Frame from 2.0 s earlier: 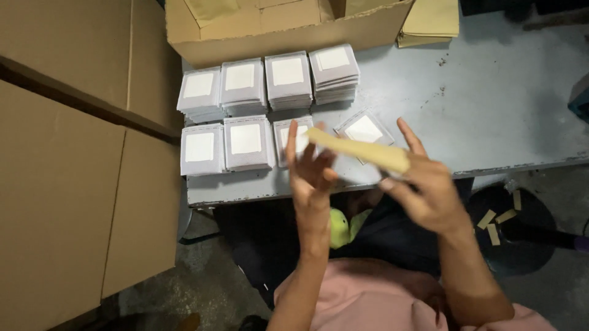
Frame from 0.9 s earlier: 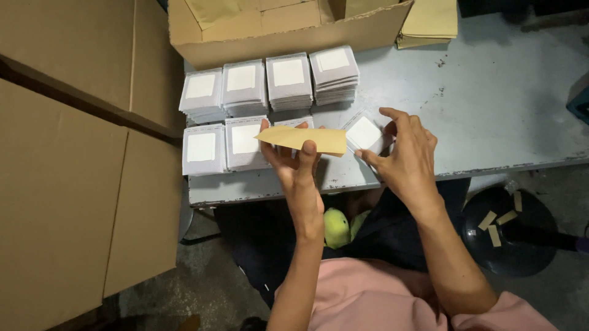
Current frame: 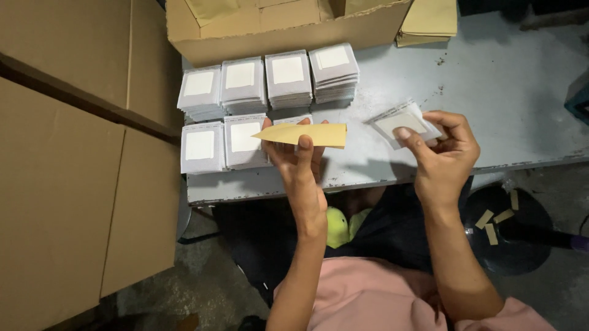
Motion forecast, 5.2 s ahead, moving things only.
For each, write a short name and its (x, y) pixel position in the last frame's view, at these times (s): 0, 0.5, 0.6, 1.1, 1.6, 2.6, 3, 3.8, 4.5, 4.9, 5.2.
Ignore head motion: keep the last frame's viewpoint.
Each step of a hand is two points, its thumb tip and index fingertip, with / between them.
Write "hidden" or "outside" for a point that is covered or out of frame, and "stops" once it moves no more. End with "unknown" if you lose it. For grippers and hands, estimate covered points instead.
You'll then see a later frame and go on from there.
tan paper envelope: (302, 135) (319, 132) (320, 133) (320, 136) (328, 140) (342, 145) (376, 146) (346, 123) (341, 126) (355, 135) (322, 115)
white filter sachet packet: (403, 126) (390, 145) (388, 140) (375, 143) (375, 146) hidden hidden hidden hidden hidden hidden
left hand: (306, 137)/(266, 122) (313, 129)/(286, 119) (317, 130)/(289, 119) (318, 134)/(285, 124) (330, 134)/(297, 125) (338, 137)/(312, 130) (326, 143)/(335, 128) (339, 153)/(315, 125) (315, 152)/(297, 126) (331, 162)/(316, 140) (287, 137)/(276, 117)
right hand: (400, 131)/(428, 116) (391, 150)/(404, 146) (384, 146)/(396, 142) (385, 145)/(384, 144) (377, 148)/(380, 145) (380, 161)/(382, 129) (380, 147)/(390, 132) (352, 135)/(352, 115) (367, 132)/(353, 115) (383, 128)/(382, 119) (354, 97)/(363, 91)

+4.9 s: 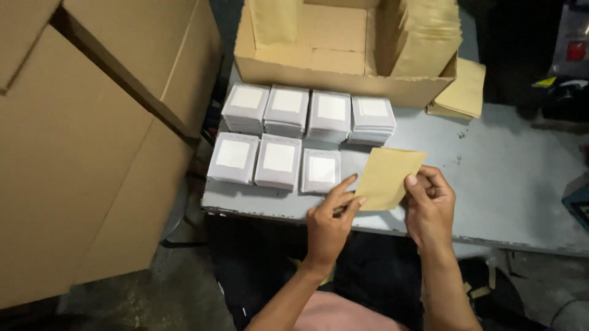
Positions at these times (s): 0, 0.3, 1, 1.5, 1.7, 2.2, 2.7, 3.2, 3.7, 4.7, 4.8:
tan paper envelope: (387, 178) (375, 153) (284, 14) (275, 13) (274, 15) stops
tan paper envelope: (463, 88) (463, 88) (463, 88) (463, 88) (463, 88) (463, 88) (463, 88) (463, 88) (469, 87) (376, 166) (383, 167)
left hand: (363, 198)/(355, 173) (347, 165)/(342, 144) (251, 8)/outside (257, 27)/(259, 22) (257, 37)/(260, 27) (267, 19)/outside (370, 156)/(378, 144) (395, 193)/(400, 180) (397, 199)/(403, 185) (352, 171)/(328, 145) (358, 173)/(332, 145)
right hand: (412, 179)/(411, 171) (404, 145)/(411, 142) (312, 8)/outside (299, 2)/outside (294, 12)/(295, 1) (348, 2)/outside (498, 103)/(492, 92) (457, 117)/(457, 98) (459, 118)/(455, 110) (395, 176)/(406, 153) (393, 178)/(403, 161)

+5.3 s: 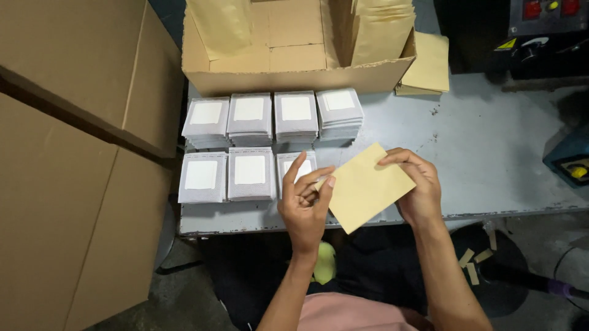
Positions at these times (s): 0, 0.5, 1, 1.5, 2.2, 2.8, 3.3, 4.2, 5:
tan paper envelope: (364, 188) (369, 152) (379, 161) (372, 173) (350, 165) (348, 165) (349, 167) (351, 171) (361, 166)
left hand: (331, 181)/(301, 154) (342, 184)/(306, 149) (355, 189)/(335, 177) (345, 194)/(341, 193) (315, 176)/(311, 173) (313, 174)/(308, 167) (313, 174)/(309, 168) (306, 176)/(306, 174) (319, 174)/(319, 170)
right hand: (397, 164)/(386, 167) (383, 165)/(395, 136) (367, 181)/(372, 162) (392, 165)/(394, 162) (383, 159)/(384, 149) (385, 162)/(394, 146) (375, 166)/(384, 153) (374, 172)/(376, 170) (395, 159)/(388, 159)

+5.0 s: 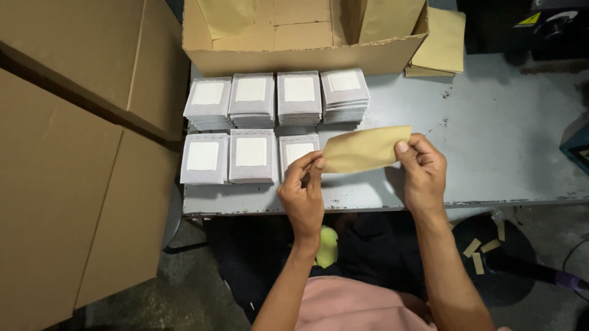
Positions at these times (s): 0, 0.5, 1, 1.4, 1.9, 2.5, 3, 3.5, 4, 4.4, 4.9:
tan paper envelope: (365, 150) (371, 147) (361, 160) (367, 157) (381, 146) (332, 190) (328, 189) (239, 188) (224, 194) (221, 189) (246, 180)
white filter sachet packet: (298, 152) (298, 152) (298, 152) (298, 152) (298, 152) (298, 152) (298, 152) (298, 152) (295, 161) (319, 156) (336, 177)
left hand: (321, 157)/(321, 153) (332, 161)/(327, 159) (320, 161)/(322, 158) (320, 160)/(321, 155) (333, 162)/(325, 151) (339, 220)/(295, 144) (348, 231)/(287, 142) (260, 212)/(192, 162) (243, 217)/(178, 172) (231, 212)/(177, 170) (252, 196)/(211, 158)
right hand: (401, 143)/(394, 143) (407, 142)/(397, 143) (397, 146)/(388, 154) (405, 146)/(393, 153) (420, 145)/(408, 145) (357, 224)/(353, 208) (344, 232)/(341, 200) (318, 173)/(331, 157) (290, 184)/(319, 136) (314, 171)/(328, 154) (333, 179)/(346, 179)

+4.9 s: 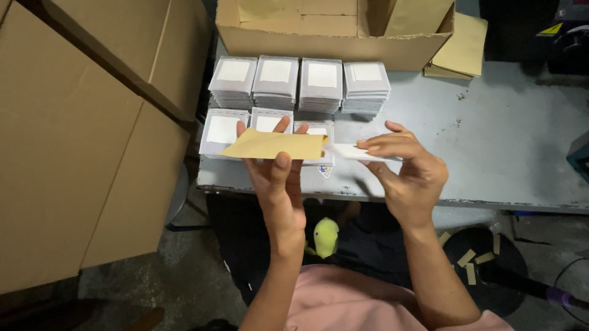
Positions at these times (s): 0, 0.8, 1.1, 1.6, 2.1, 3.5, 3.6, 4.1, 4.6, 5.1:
tan paper envelope: (275, 145) (294, 151) (302, 151) (302, 150) (381, 138) (367, 141) (373, 136) (389, 168) (380, 142) (365, 130)
left hand: (286, 155)/(240, 125) (306, 157)/(253, 128) (317, 157)/(261, 128) (312, 158)/(262, 126) (350, 153)/(344, 134) (344, 152)/(331, 132) (348, 154)/(332, 132) (353, 157)/(352, 150) (359, 166)/(359, 159) (350, 152)/(351, 153)
right hand: (356, 155)/(370, 154) (349, 160)/(352, 156) (352, 160)/(356, 150) (362, 156)/(367, 144) (411, 129)/(413, 126) (373, 144)/(375, 131) (390, 135)/(384, 128) (390, 156)/(386, 123) (396, 139)/(401, 125) (377, 148)/(383, 121)

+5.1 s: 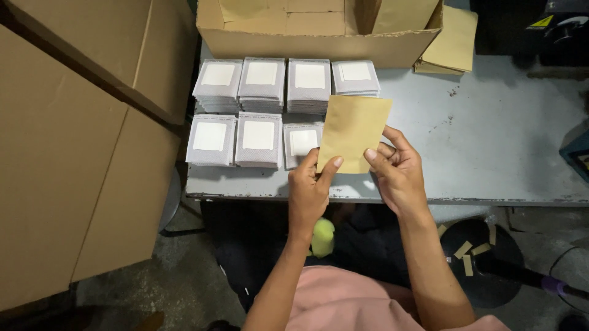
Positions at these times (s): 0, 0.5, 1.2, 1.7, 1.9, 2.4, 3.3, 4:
tan paper envelope: (353, 134) (370, 148) (355, 116) outside outside outside outside outside
left hand: (339, 158)/(339, 159) (360, 176)/(349, 179) (319, 137)/(316, 114) outside outside outside outside (381, 157)/(388, 136)
right hand: (366, 152)/(372, 125) (390, 137)/(388, 126) (369, 108)/(385, 101) outside outside outside outside (443, 81)/(440, 55)

